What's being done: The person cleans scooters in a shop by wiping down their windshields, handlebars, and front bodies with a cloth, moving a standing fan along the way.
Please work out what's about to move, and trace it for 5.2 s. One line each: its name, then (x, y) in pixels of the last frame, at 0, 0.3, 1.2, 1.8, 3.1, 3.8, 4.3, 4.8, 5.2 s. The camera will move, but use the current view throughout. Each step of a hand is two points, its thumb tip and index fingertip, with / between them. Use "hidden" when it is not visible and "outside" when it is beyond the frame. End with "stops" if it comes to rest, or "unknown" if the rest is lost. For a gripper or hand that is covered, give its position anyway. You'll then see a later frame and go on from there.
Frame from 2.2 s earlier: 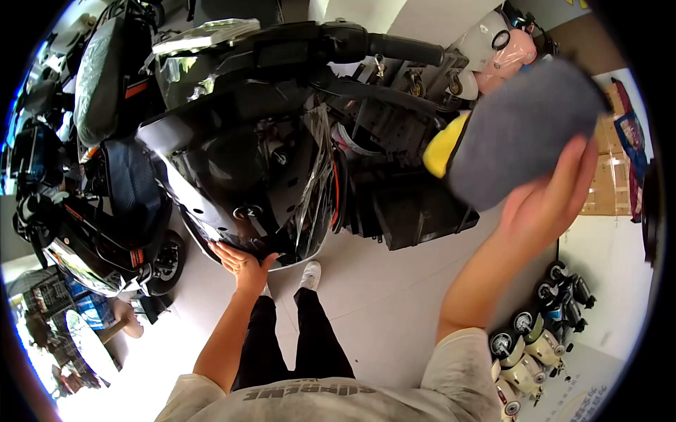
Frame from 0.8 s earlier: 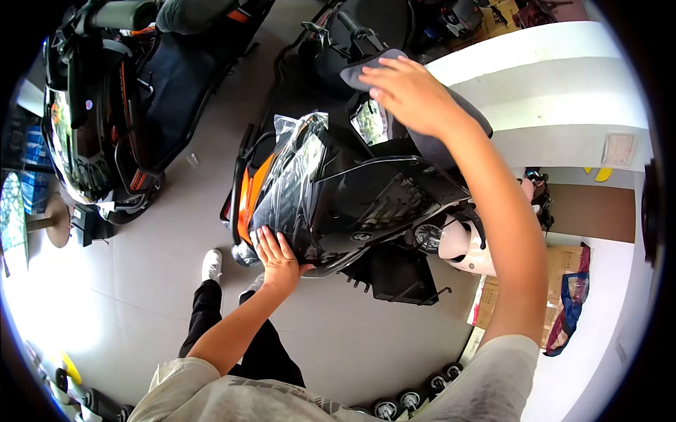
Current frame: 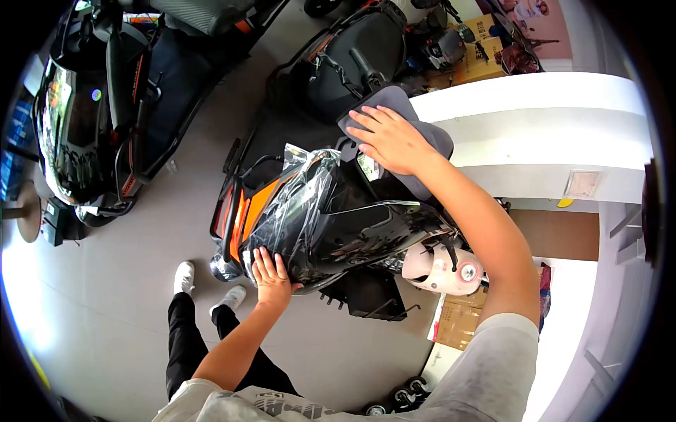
gray and yellow cleaning cloth: (404, 135) (399, 142) (486, 264) outside hidden hidden hidden hidden hidden
left hand: (300, 287)/(274, 254) (300, 287)/(275, 253) (266, 315)/(253, 292) (121, 421)/(113, 400) unknown
right hand: (365, 149)/(352, 128) (383, 184)/(368, 160) (545, 226)/(517, 214) outside/(91, 421) unknown

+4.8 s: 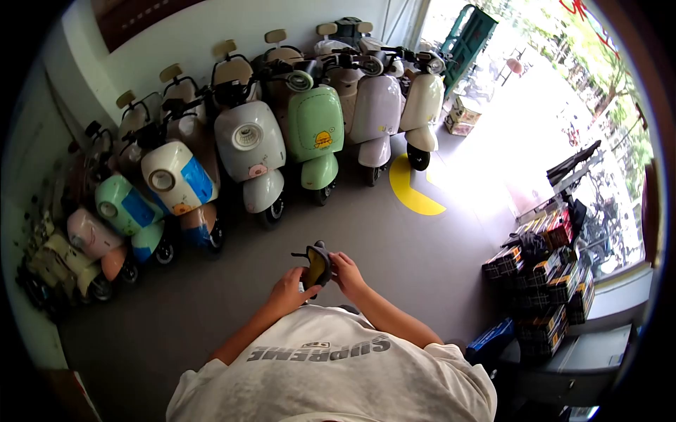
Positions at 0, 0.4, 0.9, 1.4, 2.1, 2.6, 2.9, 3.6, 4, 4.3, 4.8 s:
gray and yellow cleaning cloth: (317, 267) (361, 192) (436, 136) (453, 107) (453, 83) (470, 78) (472, 81) (457, 65) (449, 67) stops
left hand: (318, 288)/(306, 272) (353, 198)/(352, 196) (424, 126)/(425, 129) (444, 95)/(448, 98) (453, 73)/(453, 74) (473, 70)/(473, 70) (474, 79)/(473, 81) (454, 64)/(450, 65) (438, 55)/(434, 47) (433, 54)/(425, 46) (432, 55)/(425, 48)
right hand: (332, 253)/(331, 259) (374, 192)/(373, 190) (451, 140)/(451, 137) (467, 117)/(468, 116) (463, 94)/(462, 93) (476, 91)/(471, 88) (471, 82)/(467, 81) (455, 61)/(454, 59) (448, 64)/(447, 63) stops

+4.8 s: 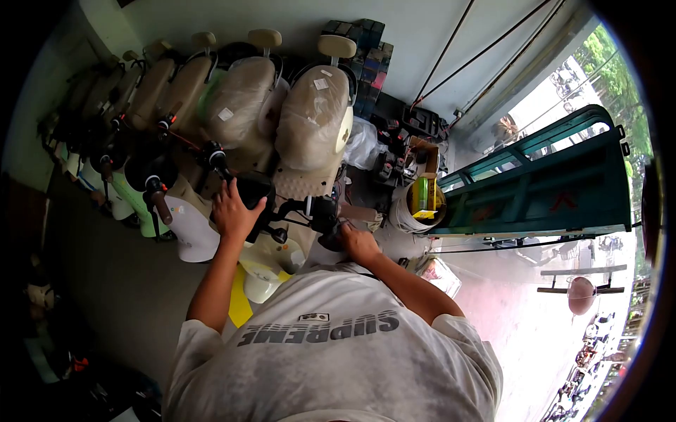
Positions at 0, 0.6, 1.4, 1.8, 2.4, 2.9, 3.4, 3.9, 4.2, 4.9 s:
gray and yellow cleaning cloth: (333, 238) (359, 247) (350, 222) (307, 214) (318, 210) (339, 211) (338, 209) (330, 203) stops
right hand: (340, 238)/(345, 233) (368, 247)/(372, 243) (351, 215)/(348, 201) (318, 224)/(311, 212) (303, 215)/(308, 194) (335, 227)/(339, 194) (301, 205)/(301, 189) (311, 229)/(296, 211) (321, 248)/(304, 229) (291, 213)/(281, 200)

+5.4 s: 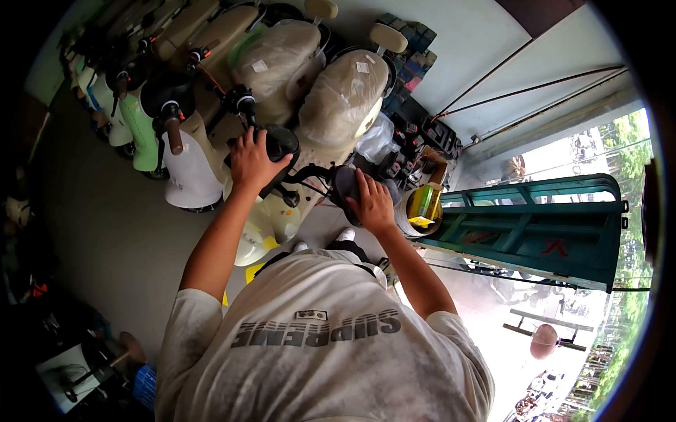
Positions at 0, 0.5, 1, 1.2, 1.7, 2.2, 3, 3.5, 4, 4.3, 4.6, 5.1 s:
gray and yellow cleaning cloth: (359, 189) (382, 203) (366, 206) (358, 204) (355, 200) (345, 198) (359, 199) (361, 203) (391, 196) (399, 190) (323, 204) (264, 173)
left hand: (286, 155)/(263, 131) (286, 155)/(264, 130) (285, 155)/(263, 130) (284, 155)/(262, 130) (285, 155)/(262, 131) (285, 155)/(262, 130) (287, 155)/(264, 131) (287, 155)/(264, 131) (285, 154)/(263, 131) (298, 163)/(290, 138) (311, 202)/(303, 179) (266, 171)/(235, 146)
right hand: (350, 198)/(360, 169) (381, 217)/(381, 195) (330, 208)/(327, 188) (320, 211)/(313, 192) (319, 209)/(314, 195) (306, 202)/(304, 191) (360, 197)/(373, 174) (375, 191)/(378, 182) (421, 181)/(418, 183) (419, 171)/(422, 178) (331, 179)/(349, 178) (274, 142)/(282, 128)

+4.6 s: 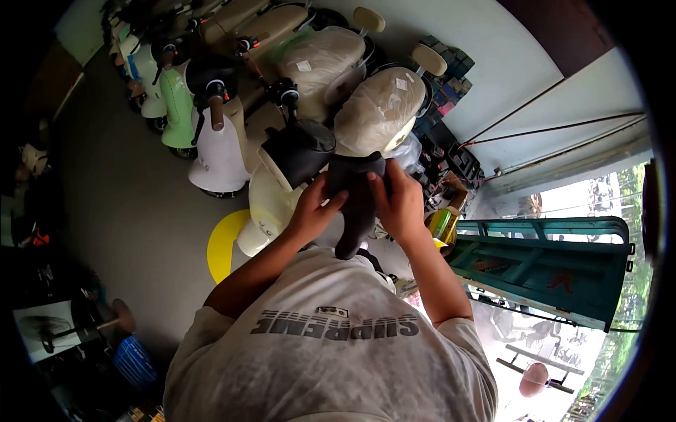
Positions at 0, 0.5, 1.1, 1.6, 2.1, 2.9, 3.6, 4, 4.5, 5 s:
gray and yellow cleaning cloth: (356, 198) (300, 163) (305, 155) (289, 156) (307, 155) (307, 152) (302, 164) (291, 157) (284, 161) (273, 165)
left hand: (344, 196)/(340, 173) (302, 162)/(277, 132) (312, 155)/(287, 119) (290, 140)/(287, 135) (311, 175)/(298, 138) (333, 161)/(338, 133) (304, 179)/(287, 141) (289, 148)/(279, 137) (261, 150)/(282, 148) (264, 162)/(275, 155)
right hand: (370, 175)/(386, 177) (315, 136)/(325, 124) (388, 194)/(395, 200) (384, 206)/(394, 195) stops

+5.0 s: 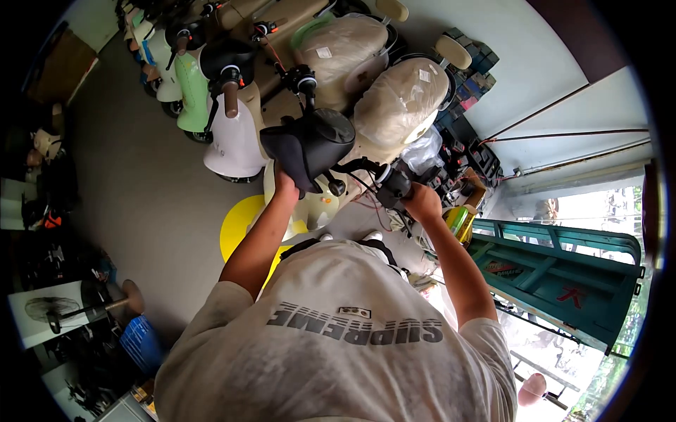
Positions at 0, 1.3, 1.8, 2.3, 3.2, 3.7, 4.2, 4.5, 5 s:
gray and yellow cleaning cloth: (288, 154) (291, 189) (281, 176) (312, 194) (290, 190) (277, 176) (271, 189) (291, 214) (314, 196)
left hand: (279, 150)/(292, 143) (307, 172)/(285, 140) (322, 181)/(284, 159) (326, 183)/(290, 174) (298, 178)/(278, 142) (280, 166)/(280, 141) (266, 174)/(268, 173) (283, 203)/(283, 199) (326, 212)/(329, 202)
right hand: (404, 199)/(408, 192) (406, 198)/(411, 192) (405, 199)/(410, 193) (406, 195)/(412, 195) (411, 198)/(416, 190) (420, 205)/(426, 191) (418, 200)/(421, 191) (414, 197)/(418, 189) (412, 187)/(415, 189)

